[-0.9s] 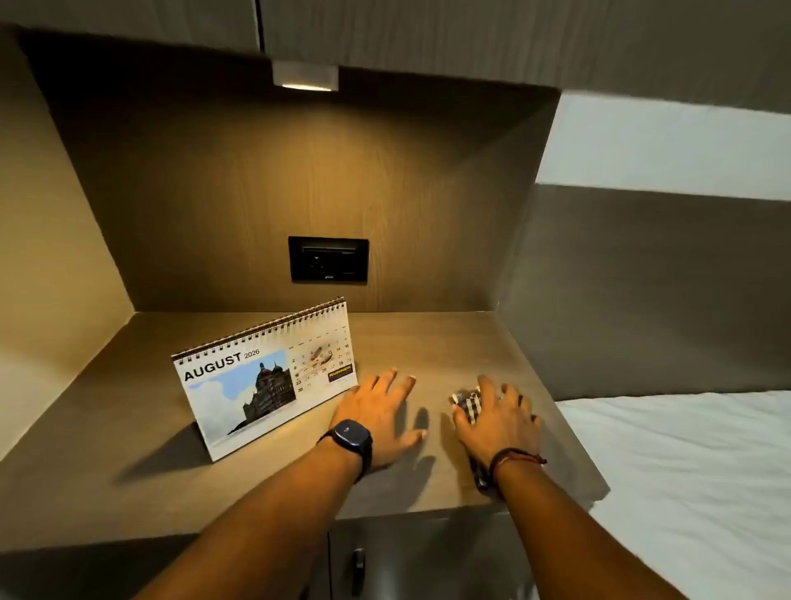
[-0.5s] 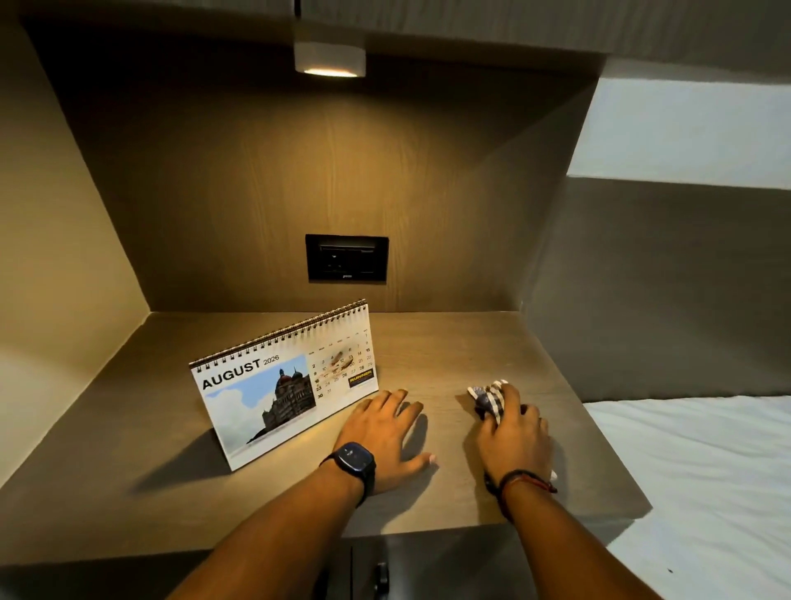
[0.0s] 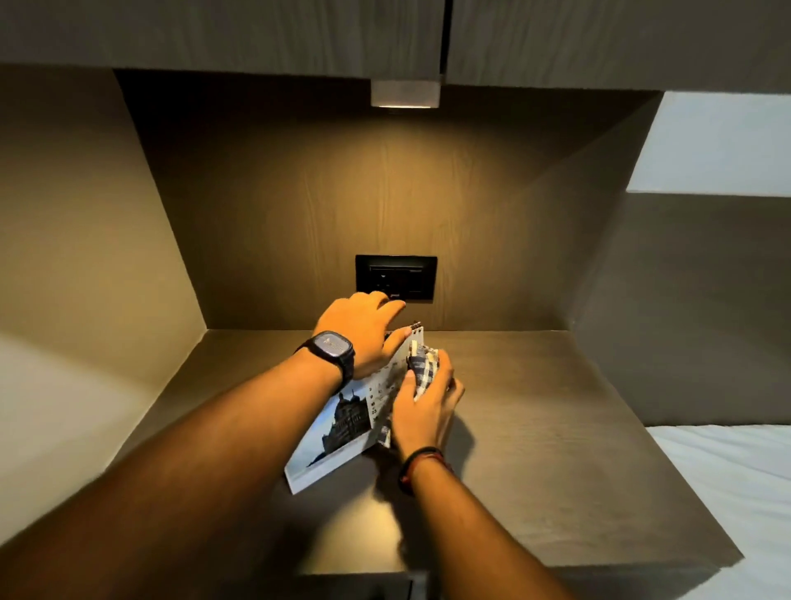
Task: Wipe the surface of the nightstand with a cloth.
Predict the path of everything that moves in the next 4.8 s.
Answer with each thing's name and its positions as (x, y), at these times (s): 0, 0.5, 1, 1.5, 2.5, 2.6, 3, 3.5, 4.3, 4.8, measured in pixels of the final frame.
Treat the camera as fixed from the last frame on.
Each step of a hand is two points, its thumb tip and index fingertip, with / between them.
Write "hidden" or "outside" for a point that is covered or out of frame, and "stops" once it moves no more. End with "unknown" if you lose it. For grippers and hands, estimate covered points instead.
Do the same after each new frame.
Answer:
black and white checkered cloth: (420, 372) (401, 381) (388, 384) (383, 401) (403, 384) (399, 393) (403, 394) (402, 397) (381, 407) (581, 429)
left hand: (407, 327)/(401, 298) (400, 343)/(402, 317) (395, 342)/(401, 320) (395, 340)/(401, 320) (395, 338)/(402, 318) (395, 338)/(402, 319) (394, 338)/(402, 317) (394, 338)/(403, 316) (402, 350)/(399, 312) (506, 433)/(497, 370)
right hand: (410, 375)/(438, 350) (395, 392)/(419, 371) (378, 399)/(399, 372) (372, 419)/(391, 386) (371, 409)/(400, 360) (377, 428)/(407, 375) (385, 436)/(405, 374) (377, 432)/(406, 376) (390, 444)/(374, 384) (565, 447)/(569, 407)

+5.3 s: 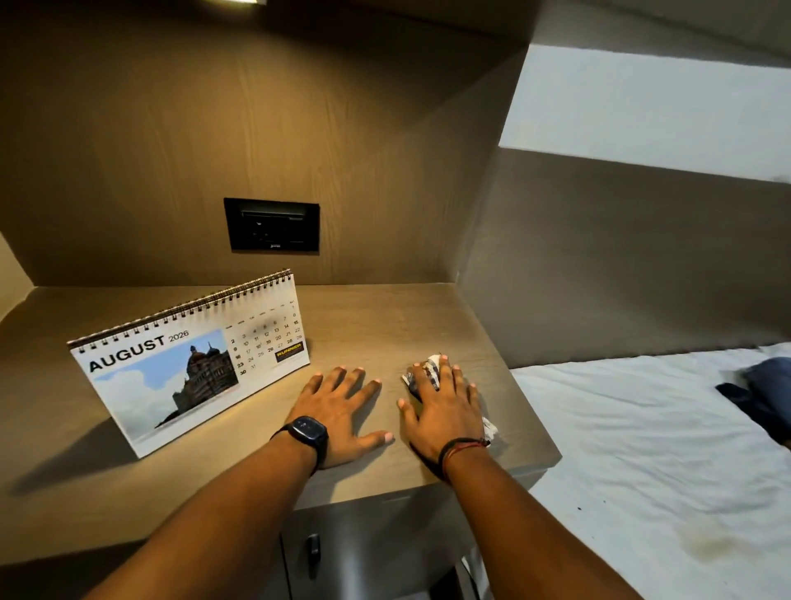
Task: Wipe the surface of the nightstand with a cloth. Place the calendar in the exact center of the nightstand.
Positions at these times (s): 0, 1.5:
spiral-bound desk calendar: (198, 362) (214, 320)
black and white checkered cloth: (434, 384) (434, 406)
left hand: (392, 433)/(379, 374) (180, 287)/(89, 253)
right hand: (403, 397)/(418, 362) (244, 286)/(290, 276)

